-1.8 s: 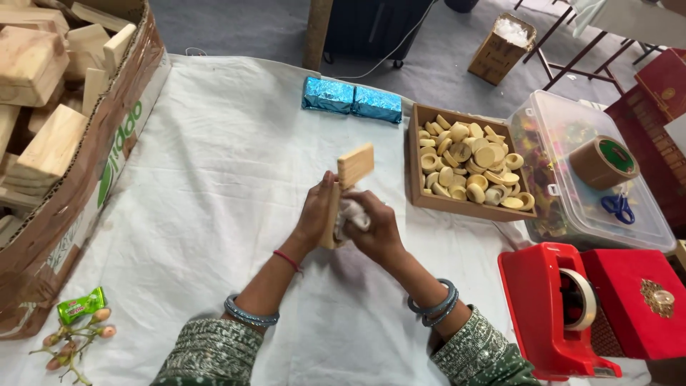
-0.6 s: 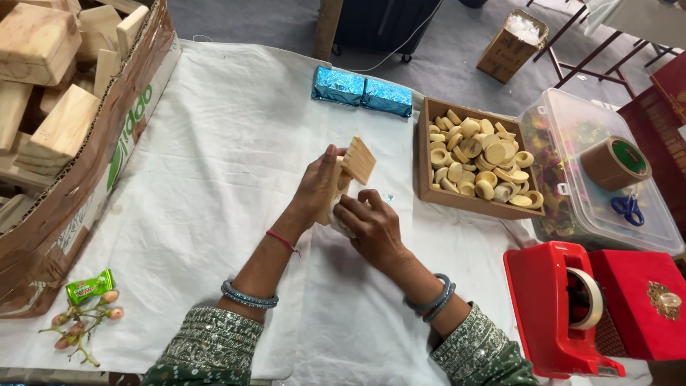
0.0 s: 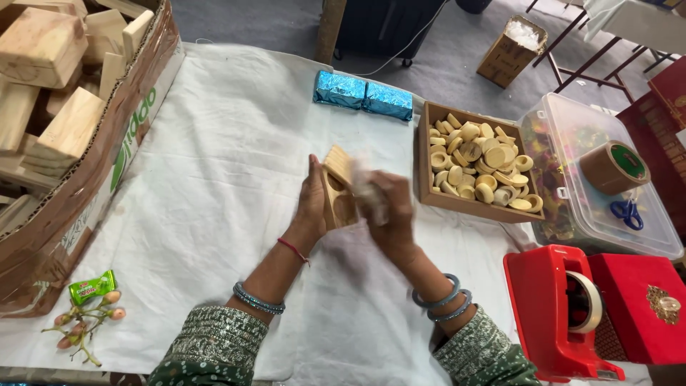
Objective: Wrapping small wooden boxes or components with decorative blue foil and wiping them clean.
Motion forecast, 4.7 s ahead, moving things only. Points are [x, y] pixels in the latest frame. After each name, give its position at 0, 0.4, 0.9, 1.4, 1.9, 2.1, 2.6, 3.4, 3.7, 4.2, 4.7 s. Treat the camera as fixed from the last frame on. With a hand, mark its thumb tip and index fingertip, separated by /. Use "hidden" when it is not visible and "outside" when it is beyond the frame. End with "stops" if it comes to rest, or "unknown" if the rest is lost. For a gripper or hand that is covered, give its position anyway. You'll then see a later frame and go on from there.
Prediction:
wooden box with swivel lid: [339, 193] [356, 215] [346, 210] [353, 202] [351, 203] [356, 203] [337, 184] [332, 200] [324, 188] [344, 179] [323, 188]
white wiping cloth: [367, 195] [379, 167] [360, 181] [368, 179] [385, 202] [387, 192] [360, 198] [354, 203] [363, 209] [366, 205] [369, 202]
left hand: [311, 159]/[344, 163] [348, 174]/[371, 192] [337, 170]/[358, 171] [332, 168]/[359, 169] [334, 173]/[361, 184] [369, 190]/[371, 201] [352, 174]/[355, 167] [348, 169]/[354, 186] [313, 158]/[335, 157] [363, 174]/[356, 177] [297, 147]/[332, 155]
right hand: [362, 192]/[371, 175] [378, 178]/[377, 162] [362, 183]/[364, 168] [365, 180]/[368, 167] [375, 176]/[372, 176] [381, 174]/[379, 168] [345, 213]/[339, 199] [342, 221]/[332, 214] [366, 212]/[355, 197] [343, 243]/[331, 228] [374, 206]/[369, 191]

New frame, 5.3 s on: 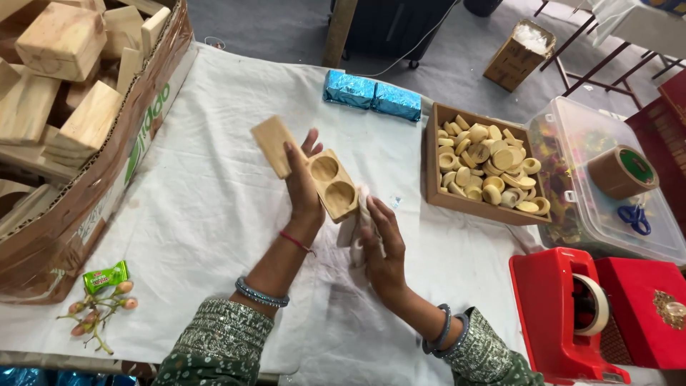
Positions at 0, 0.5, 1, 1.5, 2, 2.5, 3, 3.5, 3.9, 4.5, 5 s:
wooden box with swivel lid: [326, 177] [381, 186] [364, 182] [371, 177] [354, 185] [357, 184] [356, 196] [360, 176] [335, 176] [364, 191] [368, 191]
white wiping cloth: [356, 225] [428, 183] [406, 164] [430, 181] [358, 216] [357, 224] [388, 207] [400, 212] [389, 209] [372, 195] [384, 230]
left hand: [296, 150]/[318, 134] [389, 201]/[376, 170] [370, 184]/[360, 171] [378, 189]/[358, 154] [336, 164]/[357, 168] [349, 168]/[361, 159] [339, 165]/[366, 175] [356, 182]/[353, 150] [313, 147]/[336, 159] [351, 171]/[371, 196] [360, 181]/[374, 186]
right hand: [366, 223]/[366, 198] [425, 177]/[432, 162] [383, 193]/[387, 167] [431, 186]/[439, 161] [358, 233]/[350, 205] [358, 232]/[354, 206] [369, 217]/[385, 180] [379, 207]/[388, 194] [378, 213]/[382, 194] [365, 216]/[363, 194] [377, 216]/[370, 202]

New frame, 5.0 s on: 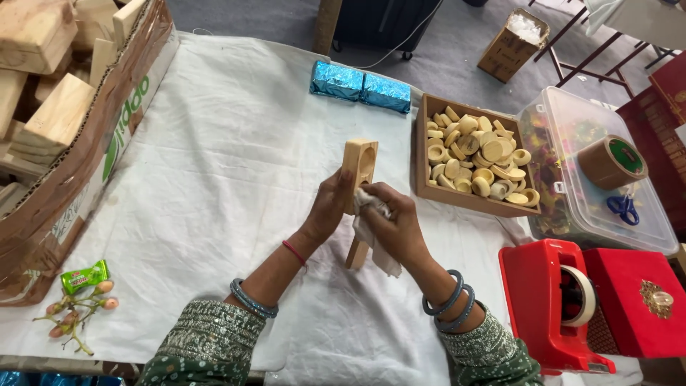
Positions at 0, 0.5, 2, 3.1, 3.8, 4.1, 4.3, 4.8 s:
wooden box with swivel lid: [358, 182] [353, 204] [348, 174] [349, 184] [348, 184] [346, 188] [351, 186] [352, 183]
white wiping cloth: [374, 222] [370, 174] [349, 201] [364, 195] [382, 192] [366, 176] [371, 178] [393, 216]
left hand: [348, 172]/[364, 177] [347, 165]/[365, 186] [341, 159]/[356, 158] [344, 169]/[366, 165] [343, 167]/[364, 168] [346, 170]/[365, 179] [351, 171]/[365, 175] [346, 172]/[365, 168]
right hand: [367, 208]/[360, 193] [374, 185]/[371, 169] [357, 208]/[351, 192] [361, 202]/[362, 180] [384, 187]/[382, 175] [363, 201]/[356, 182] [364, 203]/[360, 182] [384, 203]/[379, 190]

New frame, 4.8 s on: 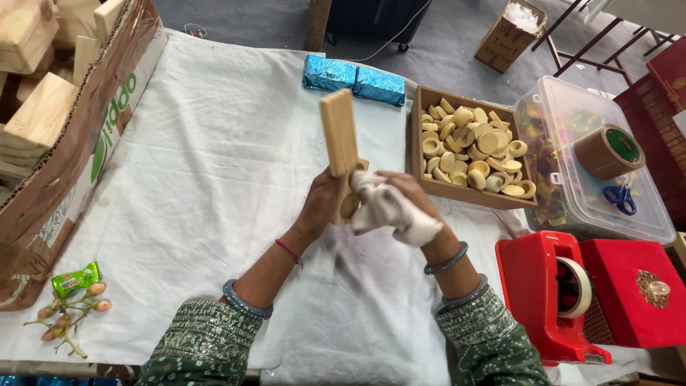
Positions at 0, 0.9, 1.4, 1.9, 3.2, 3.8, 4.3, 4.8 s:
wooden box with swivel lid: [346, 178] [341, 178] [349, 167] [336, 169] [327, 166] [343, 166] [349, 163] [343, 163]
white wiping cloth: [388, 210] [365, 181] [374, 217] [370, 184] [357, 208] [381, 195] [368, 198] [386, 196]
left hand: [340, 167]/[360, 162] [332, 159]/[357, 158] [343, 166]/[365, 161] [320, 152]/[345, 157] [319, 163]/[326, 142] [344, 173]/[336, 149] [334, 165]/[336, 159] [330, 164]/[327, 156]
right hand: [379, 198]/[374, 185] [368, 191]/[365, 168] [370, 193]/[356, 173] [382, 178]/[381, 168] [339, 207]/[350, 186] [372, 182]/[380, 167] [365, 194]/[364, 174] [393, 175]/[394, 161]

